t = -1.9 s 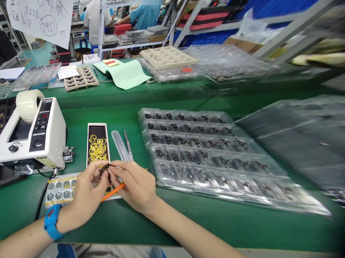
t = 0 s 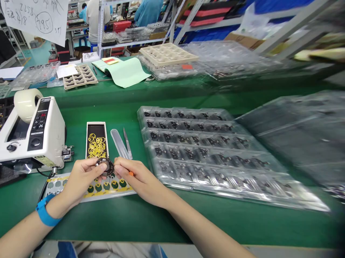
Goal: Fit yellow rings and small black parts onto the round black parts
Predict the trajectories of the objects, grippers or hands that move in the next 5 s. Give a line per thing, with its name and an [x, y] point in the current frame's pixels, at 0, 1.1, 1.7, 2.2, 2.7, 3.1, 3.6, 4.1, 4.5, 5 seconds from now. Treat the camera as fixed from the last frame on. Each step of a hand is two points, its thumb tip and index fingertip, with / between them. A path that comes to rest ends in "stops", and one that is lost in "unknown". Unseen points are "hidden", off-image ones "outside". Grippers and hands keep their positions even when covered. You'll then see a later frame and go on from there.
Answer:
orange stick tool: [131, 174] [124, 175] [123, 168] [125, 167] [125, 166] [134, 160] [139, 162] [133, 157] [131, 162] [128, 167]
round black part: [105, 168] [106, 168] [107, 167] [107, 169] [107, 168] [106, 166] [106, 171] [100, 162] [98, 161] [95, 159]
left hand: [109, 165]/[109, 171] [115, 170]/[107, 175] [113, 166]/[107, 169] [113, 167]/[108, 168] [112, 165]/[106, 171] [96, 170]/[105, 169] [95, 174]/[100, 178] [102, 160]/[99, 162] [104, 158]/[98, 161] [97, 160]/[100, 156]
right hand: [114, 165]/[122, 179] [109, 168]/[121, 177] [109, 166]/[120, 174] [108, 169]/[117, 174] [109, 167]/[122, 175] [111, 168]/[108, 165] [115, 171]/[112, 177] [112, 159]/[114, 174] [109, 164]/[112, 174] [111, 159]/[109, 169]

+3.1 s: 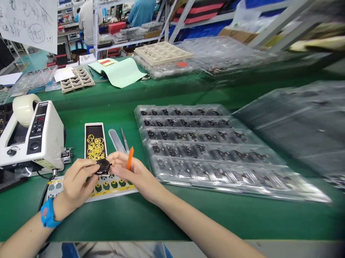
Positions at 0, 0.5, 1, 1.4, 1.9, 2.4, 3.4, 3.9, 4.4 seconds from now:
orange stick tool: [130, 159] [134, 161] [129, 157] [127, 161] [125, 167] [129, 172] [128, 159] stops
round black part: [103, 167] [104, 172] [98, 163] [97, 162] [93, 161] [97, 172] [104, 173] [103, 171] [103, 170]
left hand: [94, 170]/[102, 170] [93, 175]/[98, 178] [99, 161]/[97, 163] [101, 159]/[96, 162] [95, 161]/[98, 157] [45, 178]/[59, 178] [98, 166]/[89, 181] [101, 172]/[97, 185] [99, 171]/[96, 183]
right hand: [108, 168]/[106, 165] [111, 171]/[109, 177] [108, 160]/[112, 174] [106, 164]/[110, 174] [107, 159]/[107, 170] [102, 176]/[112, 182] [111, 165]/[116, 170] [112, 169]/[116, 174] [111, 168]/[115, 173]

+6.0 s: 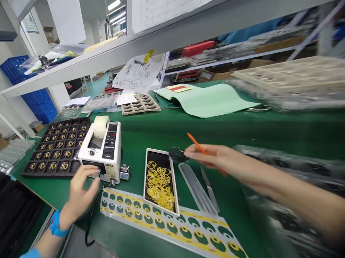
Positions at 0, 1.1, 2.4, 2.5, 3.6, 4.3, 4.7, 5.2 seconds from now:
orange stick tool: hidden [261, 190] [203, 234] [210, 235] [235, 228] [222, 242] [190, 216] [221, 217]
round black part: hidden [148, 170] [158, 182] [158, 181] [162, 190] [156, 193] [166, 199] [154, 184]
left hand: [96, 176]/[98, 173] [141, 166]/[129, 166] [158, 184]/[158, 170] [160, 184]/[159, 170] [171, 195]/[166, 182] [170, 196]/[162, 191] [169, 209]/[173, 191] [158, 195]/[157, 178]

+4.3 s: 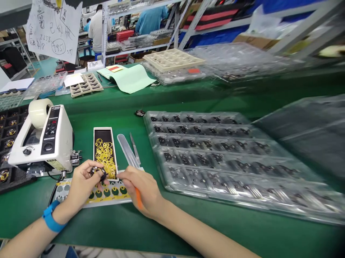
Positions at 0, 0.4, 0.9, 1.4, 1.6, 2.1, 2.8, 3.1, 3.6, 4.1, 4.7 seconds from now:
orange stick tool: [138, 196] [122, 181] [138, 174] [159, 149] [173, 152] [166, 147] [132, 165] [131, 168] [120, 172] [122, 168] [125, 197]
round black part: [98, 173] [106, 174] [98, 164] [100, 173] [104, 176] [101, 168] [110, 172] [110, 172] [106, 172] [105, 174] [98, 171]
small black insert: hidden hidden hidden hidden hidden [149, 143] [112, 171] [111, 172] [107, 171] [106, 173] hidden
left hand: [107, 172]/[103, 168] [109, 182]/[111, 165] [101, 173]/[100, 157] [104, 179]/[102, 165] [107, 183]/[105, 168] [104, 172]/[102, 160] [110, 180]/[114, 161] [111, 179]/[112, 162] [112, 175]/[108, 166] [111, 173]/[106, 169] [107, 171]/[99, 172]
right hand: [124, 179]/[114, 181] [114, 170]/[109, 173] [117, 173]/[122, 180] [150, 151]/[145, 152] [176, 152]/[165, 153] [156, 146]/[147, 151] [113, 169]/[115, 176] [113, 168]/[115, 174] [112, 169]/[113, 177] [107, 170]/[114, 177] [109, 186]/[101, 186]

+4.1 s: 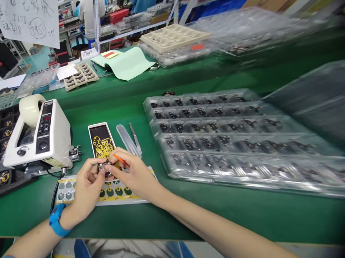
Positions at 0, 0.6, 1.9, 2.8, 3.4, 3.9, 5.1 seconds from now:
orange stick tool: [121, 161] [126, 190] [123, 179] [123, 180] [134, 173] [127, 189] [129, 173]
round black part: [105, 168] [97, 166] [102, 169] [104, 171] [102, 171] [99, 173] [102, 169]
left hand: [110, 168]/[105, 163] [106, 165]/[99, 167] [105, 171]/[104, 164] [105, 172]/[107, 166] [106, 166]/[99, 167] [105, 175]/[101, 175] [108, 167]/[108, 172]
right hand: [107, 164]/[114, 171] [109, 180]/[101, 181] [110, 167]/[106, 166] [110, 170]/[106, 169] [116, 162]/[112, 164] [109, 173]/[113, 182] [110, 167]/[122, 184]

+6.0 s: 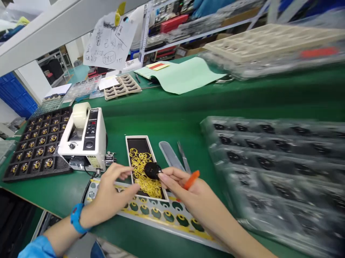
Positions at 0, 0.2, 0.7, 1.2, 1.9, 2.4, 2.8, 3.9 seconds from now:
orange stick tool: [190, 183] [197, 186] [191, 182] [184, 178] [179, 182] stops
round black part: [153, 171] [153, 172] [150, 174] [152, 178] [148, 182] [148, 182] [146, 181] [149, 179]
left hand: [132, 181]/[134, 171] [87, 169]/[94, 171] [85, 160]/[87, 169] [151, 180]/[142, 192] [145, 179]/[137, 190] [143, 178]/[137, 190] [141, 177]/[135, 188] [147, 179]/[140, 192]
right hand: [156, 172]/[160, 185] [159, 174]/[162, 189] [160, 175]/[160, 186] [166, 175]/[163, 183] [161, 179]/[162, 189] stops

